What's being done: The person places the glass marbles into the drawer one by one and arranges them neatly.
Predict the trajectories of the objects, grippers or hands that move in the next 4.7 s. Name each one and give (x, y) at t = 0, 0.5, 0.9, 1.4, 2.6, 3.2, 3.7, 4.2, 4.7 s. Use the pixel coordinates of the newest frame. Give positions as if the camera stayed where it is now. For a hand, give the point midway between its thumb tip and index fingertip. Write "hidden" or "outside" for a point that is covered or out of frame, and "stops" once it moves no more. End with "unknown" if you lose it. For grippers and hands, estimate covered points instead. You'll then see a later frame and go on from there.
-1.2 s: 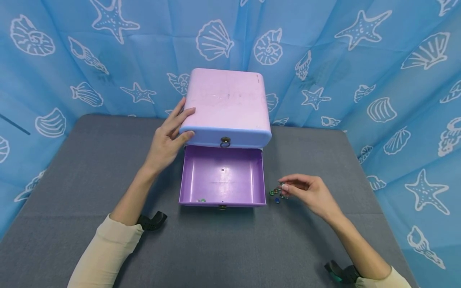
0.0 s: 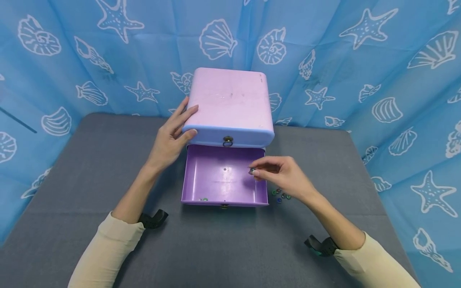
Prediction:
light blue glass marble: (251, 170) (234, 167) (224, 164) (214, 167) (210, 170) (201, 198) stops
right hand: (257, 171) (240, 170) (229, 168) (219, 169) (218, 170) (222, 168) (240, 164) (256, 164) (275, 169)

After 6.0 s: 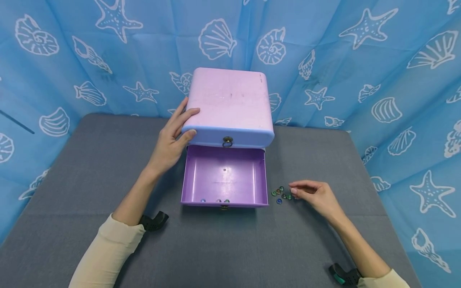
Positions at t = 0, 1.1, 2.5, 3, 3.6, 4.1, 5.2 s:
green glass marble: (290, 198) (290, 196) (283, 176) (274, 171) (261, 167) (245, 165) (216, 168)
right hand: (296, 188) (293, 195) (287, 177) (278, 172) (265, 168) (250, 167) (220, 169)

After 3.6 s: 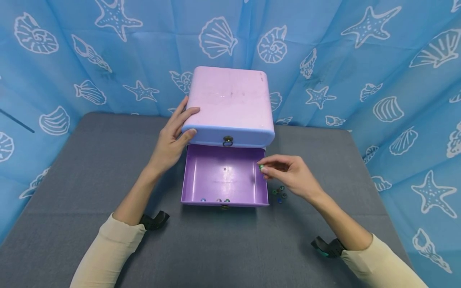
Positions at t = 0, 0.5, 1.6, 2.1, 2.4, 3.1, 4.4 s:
green glass marble: (261, 167) (245, 165) (216, 168) (213, 168) (212, 170) (199, 198) (199, 198)
right hand: (266, 168) (250, 167) (221, 168) (218, 170) (217, 170) (219, 169) (258, 166)

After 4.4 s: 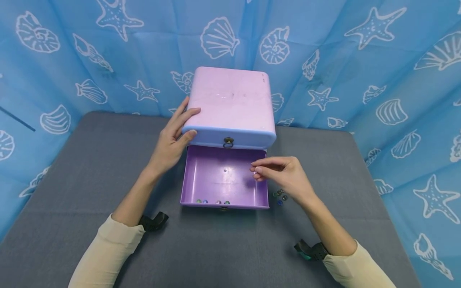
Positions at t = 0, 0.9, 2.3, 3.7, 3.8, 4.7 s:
dark glass marble: (285, 198) (285, 198) (285, 198) (285, 195) (286, 194) (276, 181)
right hand: (259, 168) (284, 177) (292, 195) (292, 193) (292, 191) (281, 181)

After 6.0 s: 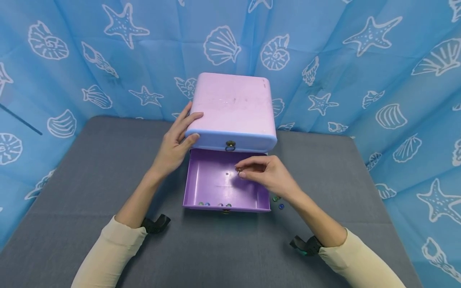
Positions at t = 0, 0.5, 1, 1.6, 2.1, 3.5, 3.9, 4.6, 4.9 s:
dark glass marble: (238, 170) (224, 168) (218, 169) (216, 173) (214, 177) (196, 204) stops
right hand: (243, 171) (228, 170) (223, 170) (221, 174) (222, 174) (250, 170) (264, 172) (281, 184) (284, 191)

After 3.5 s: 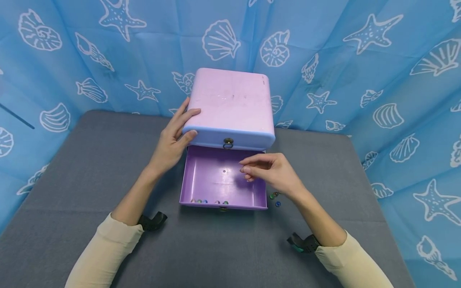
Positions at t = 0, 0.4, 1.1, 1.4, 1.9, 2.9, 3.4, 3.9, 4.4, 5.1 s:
dark blue glass marble: (277, 204) (277, 204) (277, 204) (277, 204) (277, 204) (277, 206) (277, 204) (276, 195) (274, 185) (261, 176)
right hand: (248, 168) (262, 170) (279, 182) (282, 189) (281, 198) (281, 205) (281, 204) (282, 195) (279, 185) (265, 176)

